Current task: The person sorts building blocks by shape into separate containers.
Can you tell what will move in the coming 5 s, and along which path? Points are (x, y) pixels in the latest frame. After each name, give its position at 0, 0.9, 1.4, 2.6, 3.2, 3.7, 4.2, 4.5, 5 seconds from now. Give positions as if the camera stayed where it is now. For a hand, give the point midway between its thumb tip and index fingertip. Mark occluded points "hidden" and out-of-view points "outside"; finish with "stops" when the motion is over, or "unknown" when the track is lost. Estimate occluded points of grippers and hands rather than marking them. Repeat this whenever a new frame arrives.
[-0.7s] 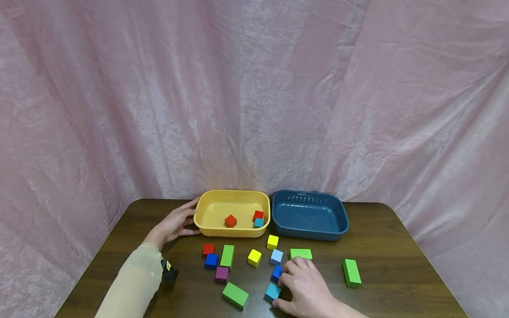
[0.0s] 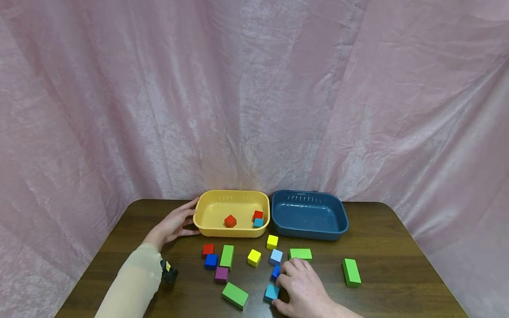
teal cube: (272, 293) (271, 294) (271, 288) (272, 243) (267, 224) (265, 214) (260, 210) (256, 208) (251, 209)
right hand: (272, 295) (271, 295) (272, 289) (273, 243) (268, 225) (266, 214) (261, 209) (257, 208) (251, 209)

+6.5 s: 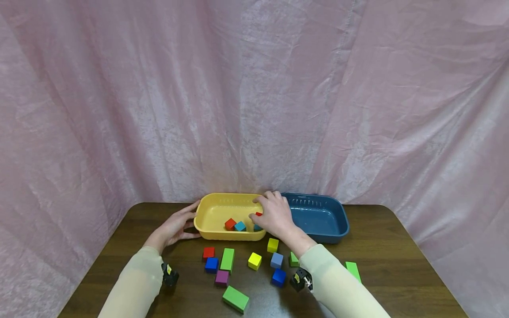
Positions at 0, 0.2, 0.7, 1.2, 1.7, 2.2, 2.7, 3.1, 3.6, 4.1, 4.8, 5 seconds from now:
right hand: (249, 208) (249, 208) (253, 208) (260, 217) (266, 231) (273, 249) (278, 261) (280, 272) (278, 278) (278, 278) (278, 275) (279, 273)

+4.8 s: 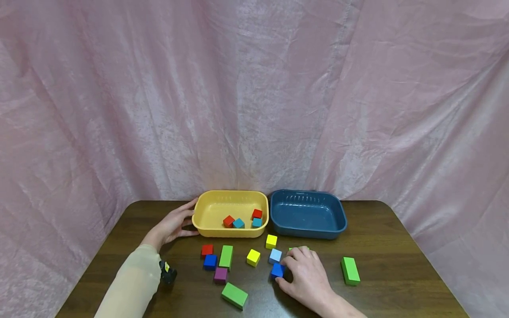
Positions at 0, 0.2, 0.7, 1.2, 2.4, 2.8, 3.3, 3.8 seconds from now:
dark blue cube: (278, 271) (279, 269) (280, 256) (282, 242) (273, 218) (269, 210) (265, 203) (260, 201)
right hand: (277, 272) (278, 270) (279, 258) (280, 243) (272, 219) (268, 211) (263, 203) (258, 202)

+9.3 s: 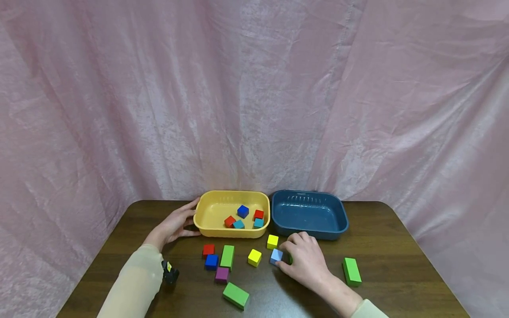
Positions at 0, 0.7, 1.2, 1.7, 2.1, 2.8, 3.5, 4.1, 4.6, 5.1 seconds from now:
light blue cube: (276, 257) (277, 257) (276, 257) (277, 257) (278, 254) (280, 240) (277, 225) (268, 210) (262, 206) (257, 205)
right hand: (276, 257) (276, 257) (276, 257) (276, 258) (277, 255) (279, 241) (276, 226) (267, 212) (261, 206) (256, 205)

